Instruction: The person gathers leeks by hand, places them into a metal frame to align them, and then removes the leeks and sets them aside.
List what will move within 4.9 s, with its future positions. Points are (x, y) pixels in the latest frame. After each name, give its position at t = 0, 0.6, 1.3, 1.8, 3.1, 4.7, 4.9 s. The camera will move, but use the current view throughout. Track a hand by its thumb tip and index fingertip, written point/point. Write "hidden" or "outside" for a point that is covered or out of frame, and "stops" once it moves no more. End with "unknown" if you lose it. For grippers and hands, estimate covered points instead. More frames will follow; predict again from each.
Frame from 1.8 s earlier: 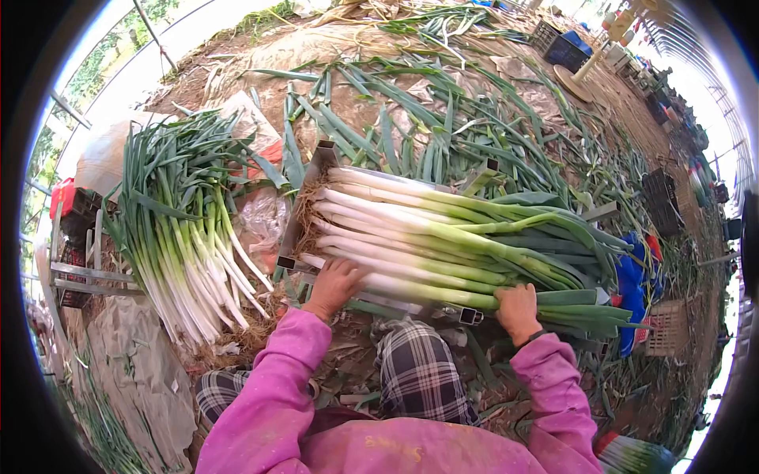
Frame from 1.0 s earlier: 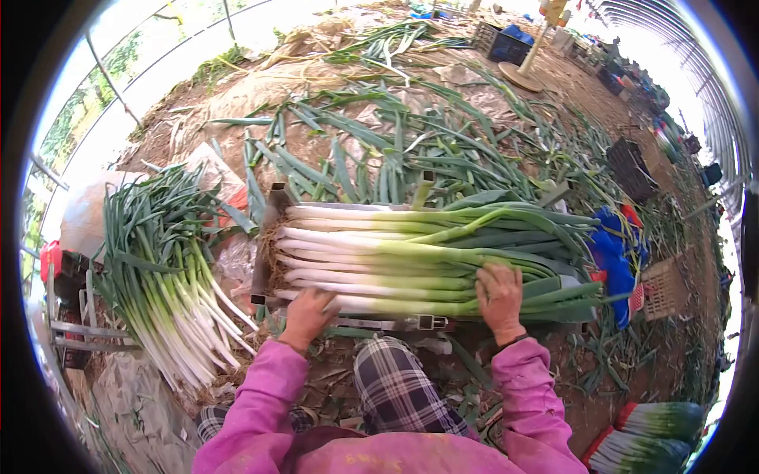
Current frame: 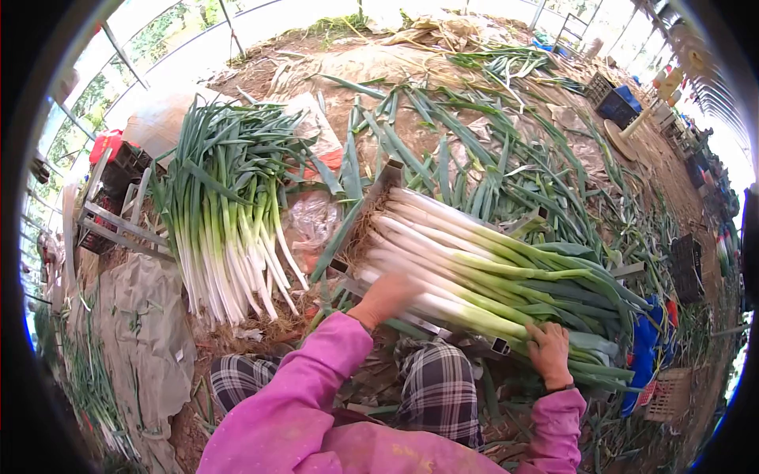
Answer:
thick leek: (474, 316) (459, 310) (450, 305) stops
left hand: (415, 298)/(423, 286) (398, 297)/(403, 277) (351, 366)/(352, 362) (392, 343)/(397, 329) (344, 358)/(347, 352) (241, 287)/(218, 285) (227, 291)/(211, 286)
right hand: (530, 344)/(530, 324) (502, 342)/(505, 323) (502, 345)/(510, 322) (498, 351)/(509, 330) (490, 349)/(500, 330) (491, 340)/(504, 317) (488, 339)/(501, 317)

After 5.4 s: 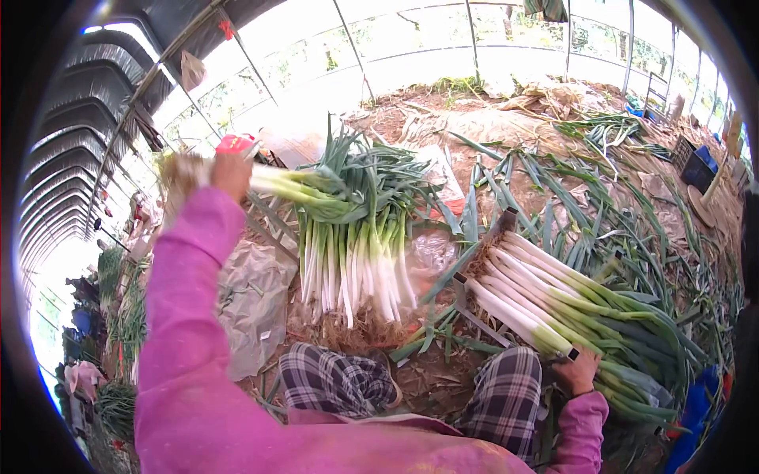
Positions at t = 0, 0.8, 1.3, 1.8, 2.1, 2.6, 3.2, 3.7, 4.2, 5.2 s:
small bunch of leeks: (291, 186) (654, 141) (564, 337) (569, 329) (560, 339) (565, 334) (553, 342) (556, 341) (551, 339) (550, 338)
left hand: (242, 167)/(243, 168) (492, 78)/(527, 58) (508, 286)/(524, 278) (522, 303)/(532, 288) (515, 306)/(522, 297) (538, 316)/(545, 307) (531, 340)/(542, 330) (529, 337)/(536, 326) (501, 299)/(506, 296) (472, 231)/(473, 217)
right hand: (554, 369)/(573, 350) (552, 368)/(574, 348) (604, 363)/(613, 349) (603, 346)/(606, 329) (597, 359)/(602, 340) (612, 339)/(613, 323) (588, 370)/(590, 352) (590, 352)/(594, 343) (587, 349)/(591, 344) (576, 357)/(600, 314)

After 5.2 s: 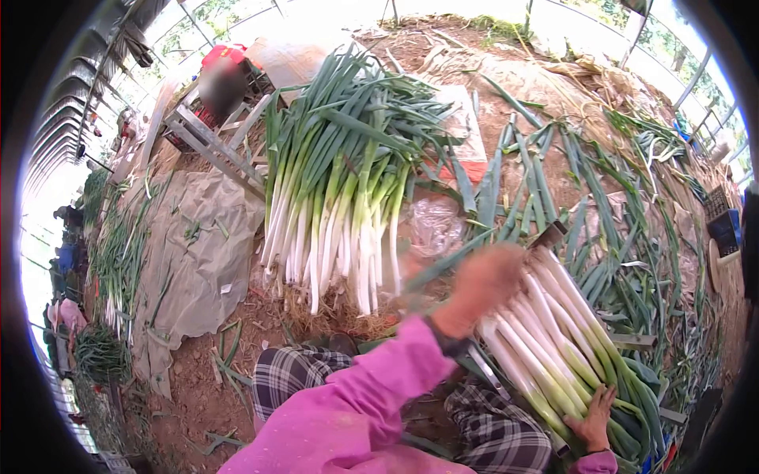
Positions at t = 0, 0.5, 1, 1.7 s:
handful of leeks: (371, 204) (369, 206) (366, 211) (371, 220)
left hand: (511, 268)/(519, 249) (382, 261)/(359, 254) (380, 271)/(361, 261) (334, 258)/(307, 235)

